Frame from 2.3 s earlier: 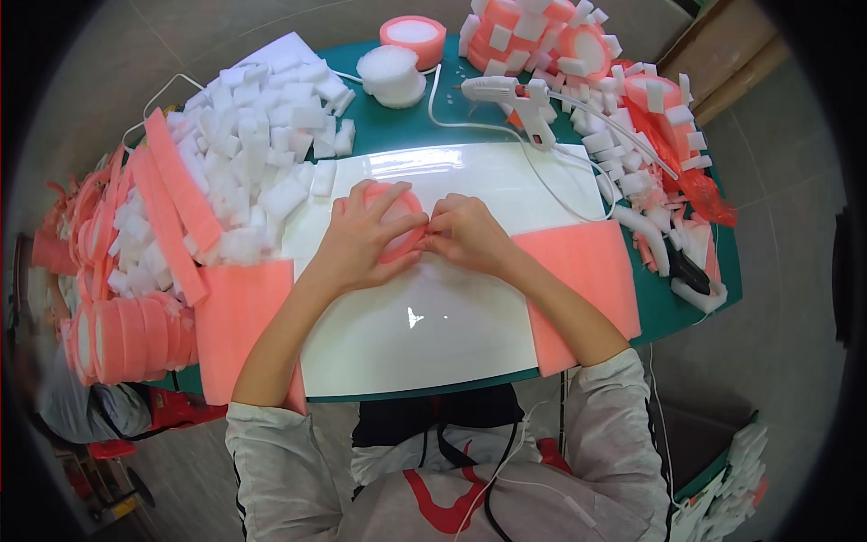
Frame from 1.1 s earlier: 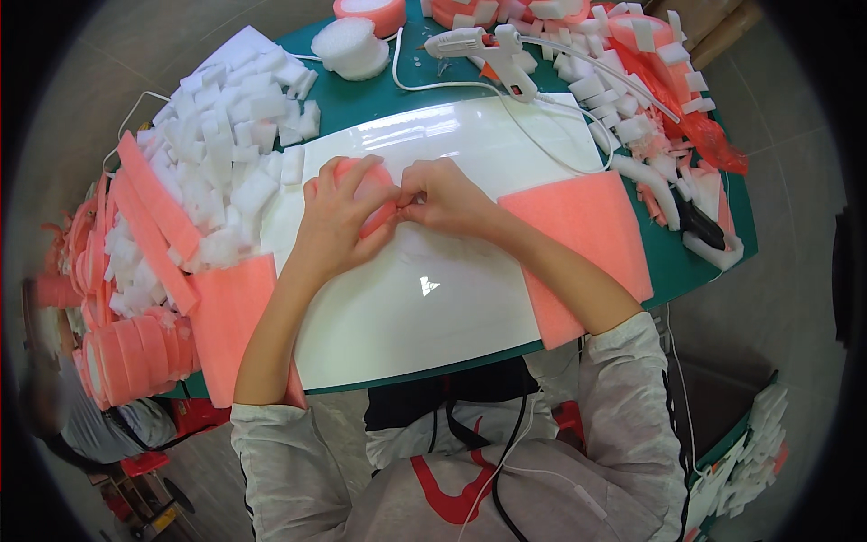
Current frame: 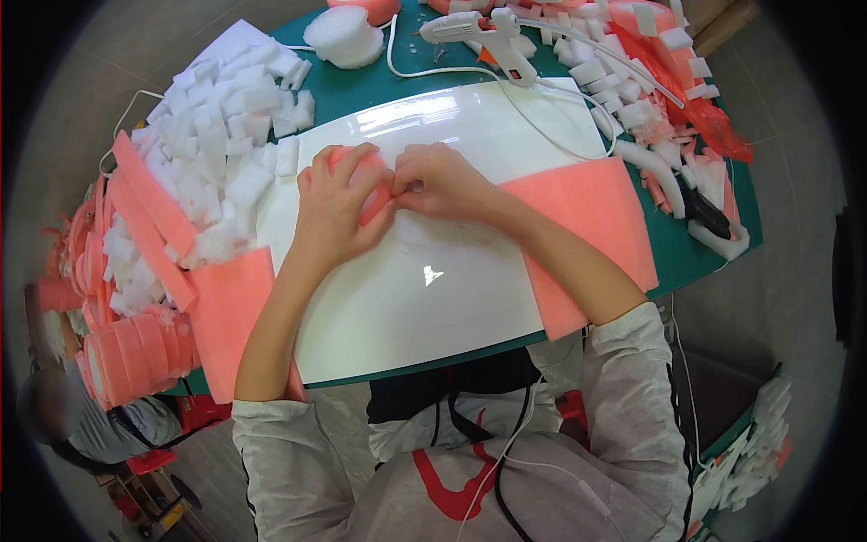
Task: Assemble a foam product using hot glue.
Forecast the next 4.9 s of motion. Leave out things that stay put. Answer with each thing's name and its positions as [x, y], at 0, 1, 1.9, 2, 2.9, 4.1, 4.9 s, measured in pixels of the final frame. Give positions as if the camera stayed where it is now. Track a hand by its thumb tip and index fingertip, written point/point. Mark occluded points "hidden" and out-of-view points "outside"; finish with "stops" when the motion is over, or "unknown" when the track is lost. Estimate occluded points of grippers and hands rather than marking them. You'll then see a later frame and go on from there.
left hand: [384, 208]/[386, 182] [387, 202]/[390, 182] [366, 198]/[360, 179] [363, 196]/[358, 178] [361, 194]/[361, 178] [369, 200]/[377, 174] [366, 192]/[375, 172]
right hand: [402, 202]/[403, 198] [411, 197]/[406, 194] [380, 244]/[355, 129] [369, 245]/[357, 125] [370, 206]/[370, 143] [375, 195]/[373, 139] [377, 193]/[371, 138]

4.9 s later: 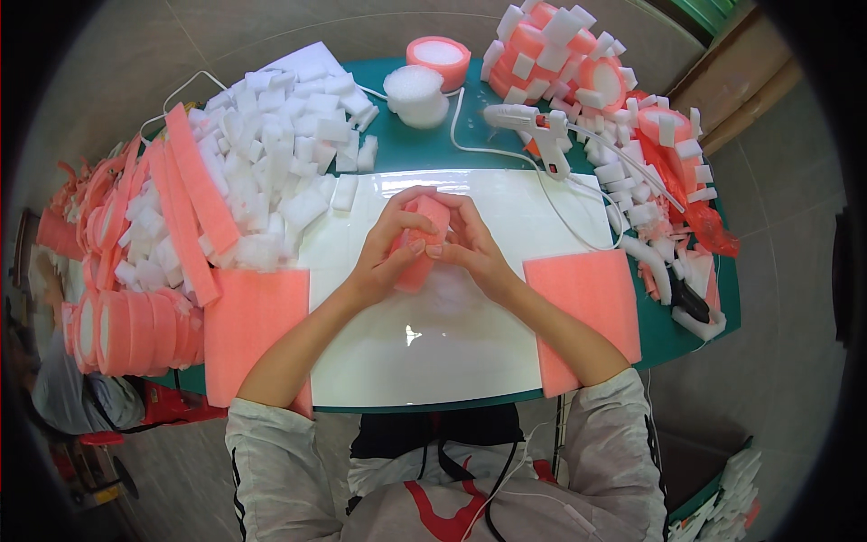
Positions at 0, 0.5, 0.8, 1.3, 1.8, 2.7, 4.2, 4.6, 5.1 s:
left hand: [421, 246]/[431, 230] [423, 245]/[431, 226] [427, 244]/[431, 224] [441, 246]/[437, 226] [433, 244]/[431, 223] [412, 236]/[425, 220] [426, 246]/[436, 223] stops
right hand: [432, 249]/[430, 199] [433, 247]/[428, 196] [435, 245]/[426, 191] [443, 243]/[430, 191] [438, 242]/[428, 191] [427, 243]/[435, 198] [442, 237]/[443, 226] stops

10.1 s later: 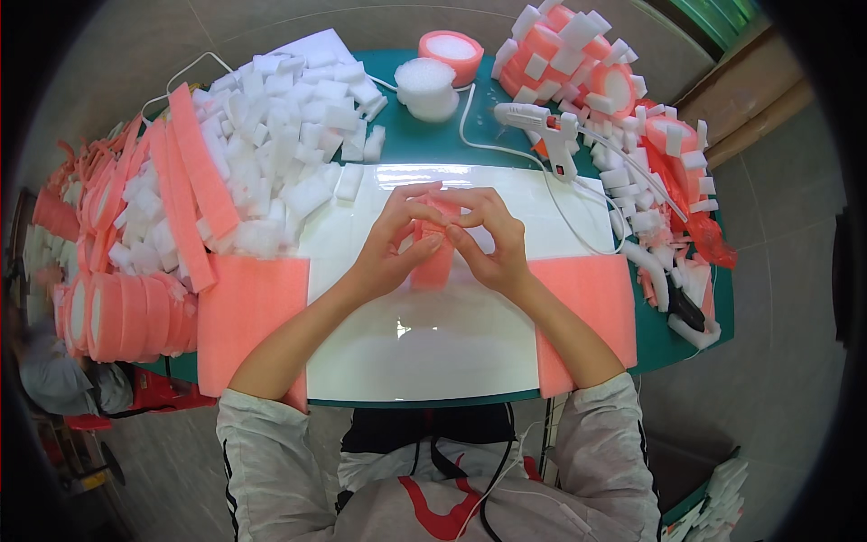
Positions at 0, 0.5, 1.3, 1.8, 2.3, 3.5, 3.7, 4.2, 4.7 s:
left hand: [439, 243]/[444, 225] [438, 240]/[433, 224] [429, 229]/[425, 212] [415, 212]/[429, 204] [409, 194]/[421, 183] [416, 220]/[425, 210] [423, 236]/[429, 220] [427, 230]/[429, 223] [429, 229]/[434, 213]
right hand: [446, 230]/[451, 225] [446, 231]/[451, 225] [429, 263]/[437, 222] [442, 245]/[454, 188] [449, 224]/[442, 184] [454, 223]/[450, 219] [451, 244]/[460, 220] [457, 232]/[459, 225] [459, 231]/[459, 226]

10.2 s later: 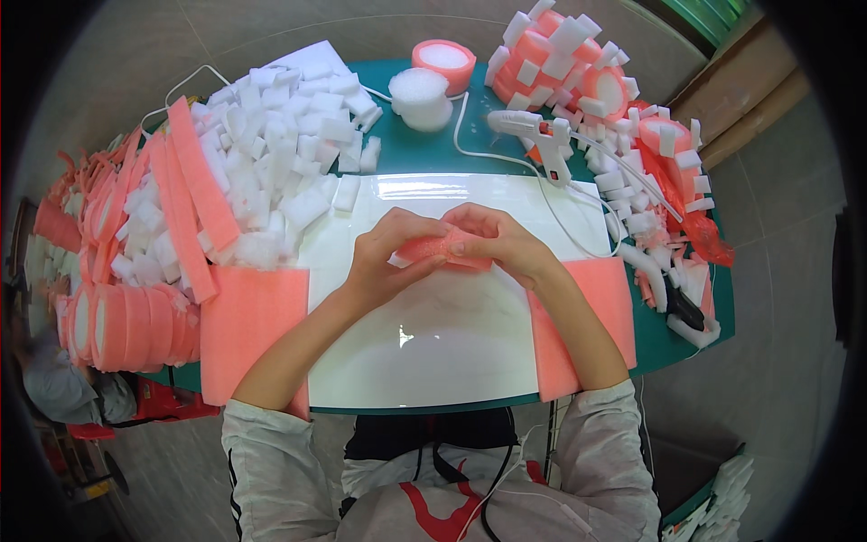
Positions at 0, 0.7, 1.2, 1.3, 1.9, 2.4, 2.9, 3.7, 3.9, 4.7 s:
left hand: [441, 256]/[442, 231] [440, 266]/[454, 229] [441, 259]/[455, 232] [440, 258]/[452, 232] [437, 255]/[447, 230] [432, 249]/[442, 222] [429, 246]/[441, 223] [429, 245]/[418, 227] [433, 253]/[419, 233] [422, 237]/[426, 222]
right hand: [452, 246]/[441, 226] [451, 253]/[438, 225] [449, 248]/[440, 220] [446, 248]/[441, 218] [450, 253]/[454, 236] [464, 264]/[446, 242] [459, 258]/[446, 244] [462, 253]/[441, 239] [459, 258]/[441, 242] [464, 245]/[447, 233]

